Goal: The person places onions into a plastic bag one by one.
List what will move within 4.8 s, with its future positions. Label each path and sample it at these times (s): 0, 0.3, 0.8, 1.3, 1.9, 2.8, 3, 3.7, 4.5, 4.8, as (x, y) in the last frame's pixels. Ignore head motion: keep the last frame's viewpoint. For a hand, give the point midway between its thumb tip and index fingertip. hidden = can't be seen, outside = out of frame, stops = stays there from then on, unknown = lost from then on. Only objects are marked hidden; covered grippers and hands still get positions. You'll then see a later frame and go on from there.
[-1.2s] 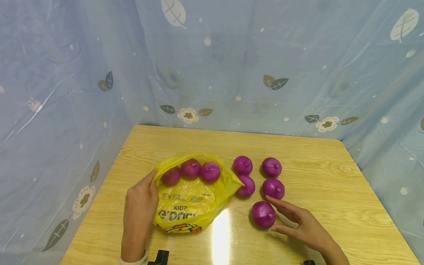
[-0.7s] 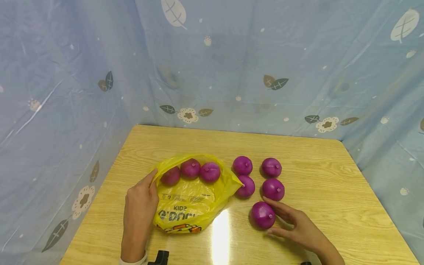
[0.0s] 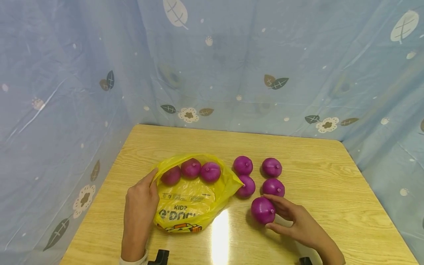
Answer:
purple onion: (263, 211) (262, 203) (254, 191) (240, 184) (215, 181) (193, 183) (190, 184) (174, 190) (166, 196) (166, 197)
right hand: (268, 212) (268, 206) (260, 194) (244, 187) (218, 182) (195, 183) (191, 184) (175, 192) (165, 197) (165, 199)

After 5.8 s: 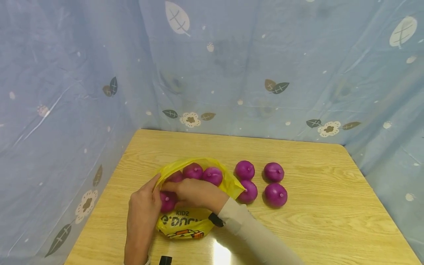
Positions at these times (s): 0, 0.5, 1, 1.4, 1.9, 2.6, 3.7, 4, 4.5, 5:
purple onion: (276, 195) (276, 195) (276, 195) (276, 195) (276, 195) (276, 195) (275, 194) (274, 194) (275, 188) (266, 180)
right hand: (168, 202) (179, 192) (217, 176) (252, 175) (290, 188) (292, 196) (278, 196) (277, 197) (278, 191) (269, 183)

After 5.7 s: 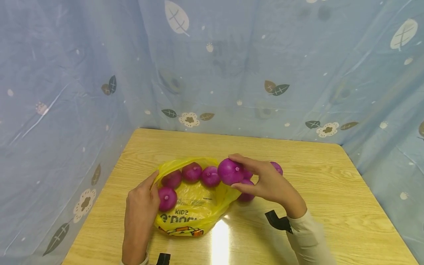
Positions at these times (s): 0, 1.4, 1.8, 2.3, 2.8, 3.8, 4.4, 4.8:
purple onion: (231, 172) (192, 184) (188, 188) (187, 192) (187, 194) (191, 193) stops
right hand: (233, 174) (191, 186) (187, 191) (185, 194) (186, 194) (245, 165) (288, 170) (302, 174)

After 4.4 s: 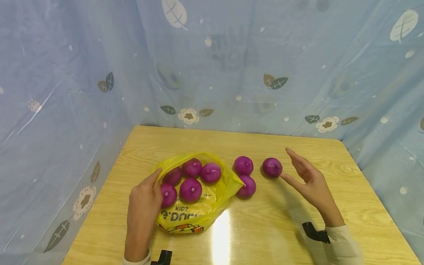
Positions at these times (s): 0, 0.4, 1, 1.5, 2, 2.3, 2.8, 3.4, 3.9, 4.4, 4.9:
purple onion: (272, 168) (272, 168) (272, 168) (272, 168) (271, 166) (272, 166) (271, 162) (266, 162) (259, 163) (241, 169) (227, 176)
right hand: (288, 166) (302, 170) (291, 170) (279, 167) (274, 168) (274, 168) (274, 164) (268, 163) (260, 166) (243, 172) (226, 179)

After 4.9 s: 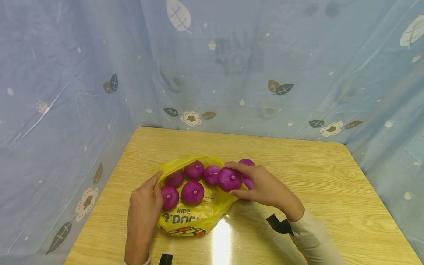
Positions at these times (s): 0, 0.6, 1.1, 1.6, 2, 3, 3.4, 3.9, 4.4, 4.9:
purple onion: (230, 180) (219, 186) (214, 191) (212, 192) stops
right hand: (228, 182) (218, 189) (212, 193) (209, 194) (209, 194) (211, 183) (237, 165) (261, 174) (271, 188) (254, 192)

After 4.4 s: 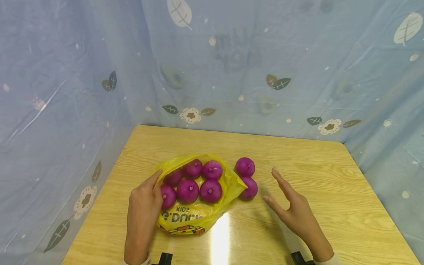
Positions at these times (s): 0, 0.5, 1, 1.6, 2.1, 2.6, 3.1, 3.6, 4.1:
purple onion: (248, 188) (248, 188) (247, 187) (252, 185) (257, 178) (254, 174) (240, 177) (218, 185) (193, 195)
yellow plastic bag: (194, 203) (194, 203) (194, 203) (194, 203) (194, 203) (194, 203) (194, 203) (194, 203) (189, 213)
right hand: (271, 187) (254, 191) (247, 189) (251, 188) (259, 181) (254, 177) (239, 181) (218, 188) (193, 199)

